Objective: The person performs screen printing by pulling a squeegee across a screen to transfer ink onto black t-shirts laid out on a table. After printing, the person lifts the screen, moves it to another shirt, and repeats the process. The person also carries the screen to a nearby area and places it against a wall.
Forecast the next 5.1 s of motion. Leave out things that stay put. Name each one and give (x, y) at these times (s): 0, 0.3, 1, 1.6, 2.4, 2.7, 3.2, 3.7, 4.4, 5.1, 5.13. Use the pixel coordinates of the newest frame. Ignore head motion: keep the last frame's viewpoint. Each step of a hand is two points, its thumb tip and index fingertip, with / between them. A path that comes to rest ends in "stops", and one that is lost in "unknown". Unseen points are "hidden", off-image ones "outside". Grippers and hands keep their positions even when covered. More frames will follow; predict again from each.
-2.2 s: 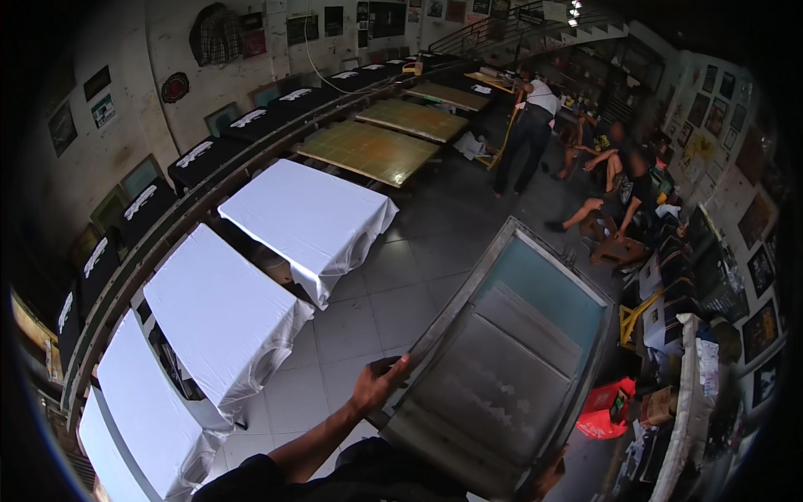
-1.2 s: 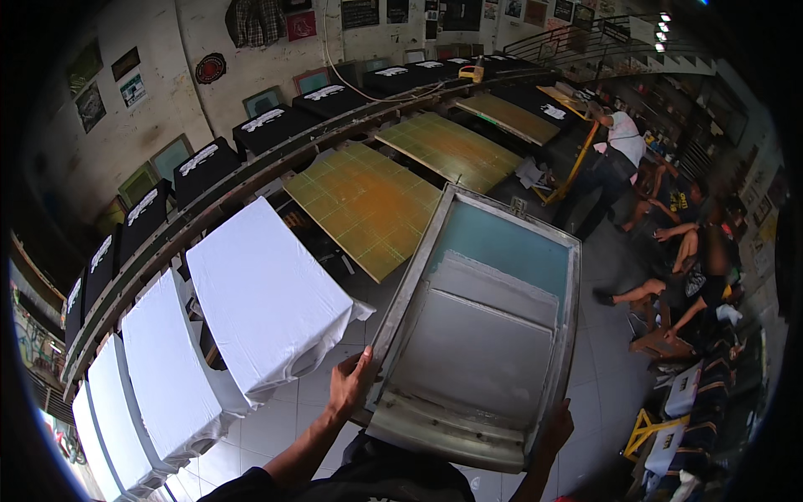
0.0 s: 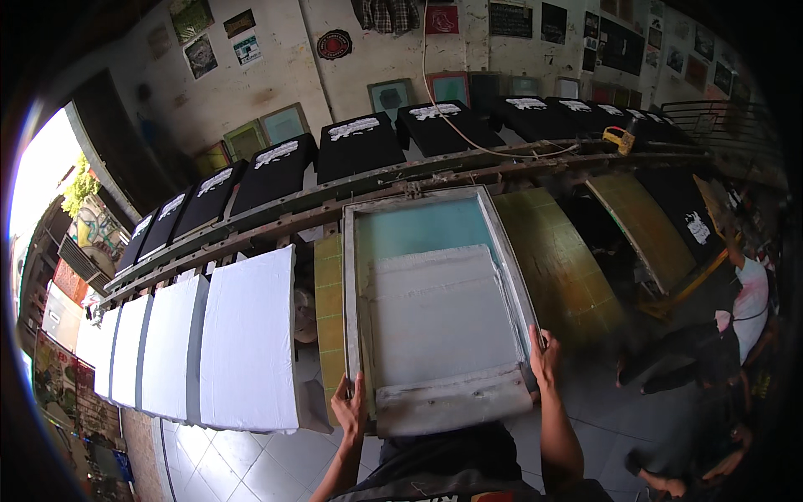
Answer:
metal-framed printing screen: (433, 301) (439, 295) (440, 293) (441, 289) stops
aluminum-handled squeegee: (452, 403) (471, 389) stops
right hand: (531, 327)/(533, 332) (533, 310)/(536, 315) (529, 318)/(539, 313) (526, 320)/(543, 305) (526, 319)/(539, 310) stops

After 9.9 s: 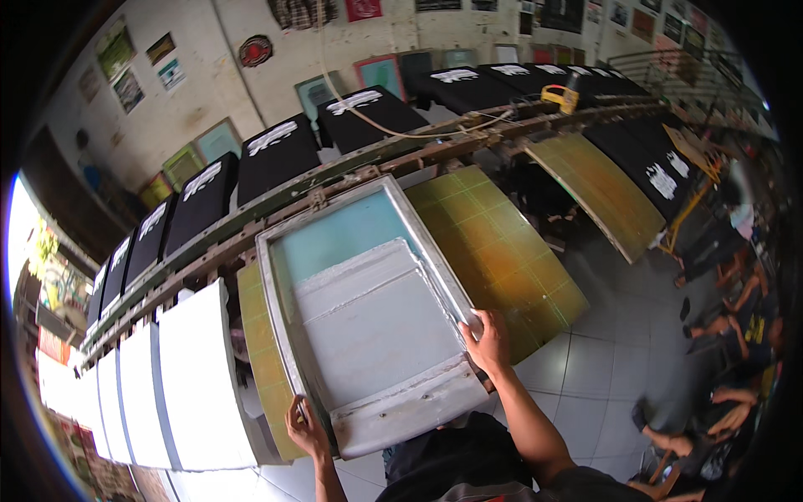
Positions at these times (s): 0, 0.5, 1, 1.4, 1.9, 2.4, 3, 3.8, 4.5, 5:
right hand: (462, 324)/(474, 311) (467, 321)/(479, 308) (480, 313)/(488, 310) (488, 306)/(493, 308) (488, 302)/(499, 301) (489, 300)/(500, 299) (487, 301)/(496, 302) (482, 303)/(495, 300) (482, 303)/(495, 300) (487, 299)/(495, 300)

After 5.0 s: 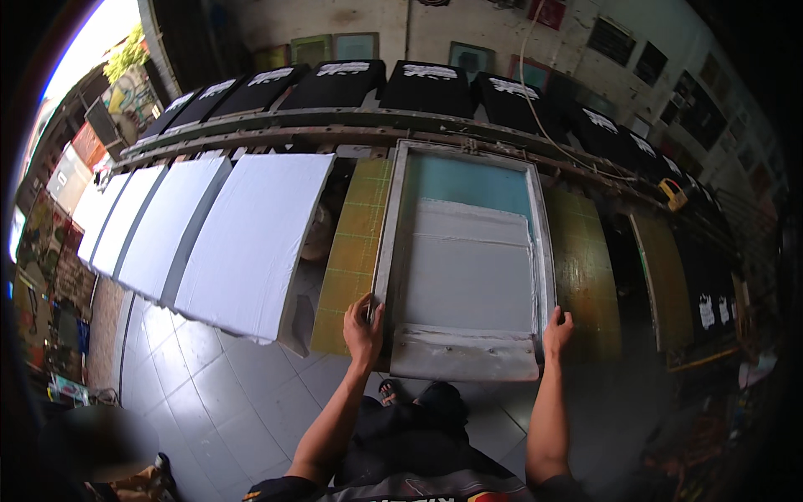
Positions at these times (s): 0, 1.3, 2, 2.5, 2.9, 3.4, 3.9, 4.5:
metal-framed printing screen: (467, 251) (465, 253) (474, 256) (477, 255) (480, 253) (485, 253) (469, 250) (466, 245)
left hand: (380, 306)/(368, 295) (378, 306)/(366, 296) (370, 303)/(359, 292) (367, 302)/(356, 293) (368, 300)/(353, 295) (366, 300)/(353, 297) (346, 299)/(332, 285) (342, 309)/(335, 284)
right hand: (557, 305)/(558, 310) (555, 305)/(557, 310) (551, 306)/(555, 312) (549, 306)/(547, 316) (545, 307)/(550, 310) (539, 310)/(551, 306) (531, 308)/(545, 302) (530, 306)/(548, 301)

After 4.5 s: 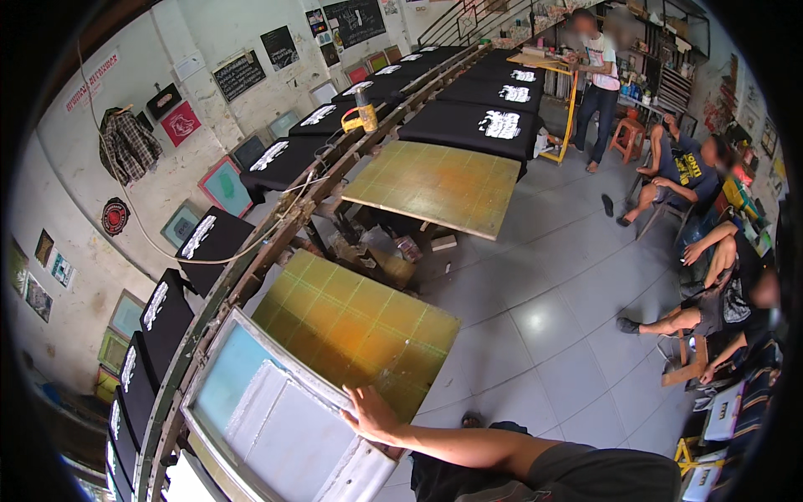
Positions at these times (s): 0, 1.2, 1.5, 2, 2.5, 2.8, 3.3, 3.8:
metal-framed printing screen: (276, 417) (336, 374) (455, 323) (561, 253) (565, 186) (552, 167) (513, 146) (483, 149)
aluminum-handled squeegee: (358, 478) (417, 479) (511, 432) (591, 351) (595, 252) (583, 220) (566, 172) (545, 154)
left hand: outside (281, 479)/(297, 498) (372, 411)/(381, 439) (509, 290)/(504, 322) (522, 192)/(520, 219) (515, 165)/(514, 186) (503, 149)/(511, 168) (499, 156)/(512, 169)
right hand: (341, 410)/(348, 385) (452, 361)/(464, 360) (576, 316)/(576, 324) (649, 271)/(646, 284) (639, 198)/(639, 214) (620, 173)/(620, 185) (572, 127)/(575, 135) (527, 111)/(528, 118)

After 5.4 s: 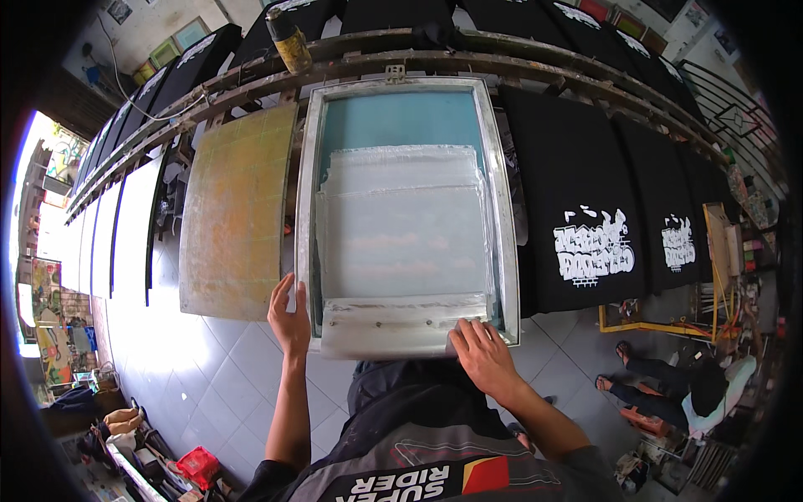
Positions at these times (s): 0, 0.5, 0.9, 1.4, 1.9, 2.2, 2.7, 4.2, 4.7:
aluminum-handled squeegee: (404, 330) (402, 314) (404, 314) (409, 153) (439, 215) (427, 250) (401, 191) (410, 193) (402, 171)
left hand: (301, 285)/(293, 277) (341, 327)/(347, 305) (336, 321)/(347, 305) (365, 162)/(359, 147) (398, 176)/(406, 171) (413, 186)/(425, 190) (347, 182)/(347, 170) (359, 219)/(352, 200) (364, 185)/(350, 172)
right hand: (458, 351)/(459, 330) (464, 310)/(463, 306) (474, 305)/(470, 304) (469, 155)/(470, 151) (477, 266)/(486, 258) (425, 307)/(443, 308) (468, 210)/(465, 208) (470, 178)/(468, 170) (467, 175)/(466, 170)

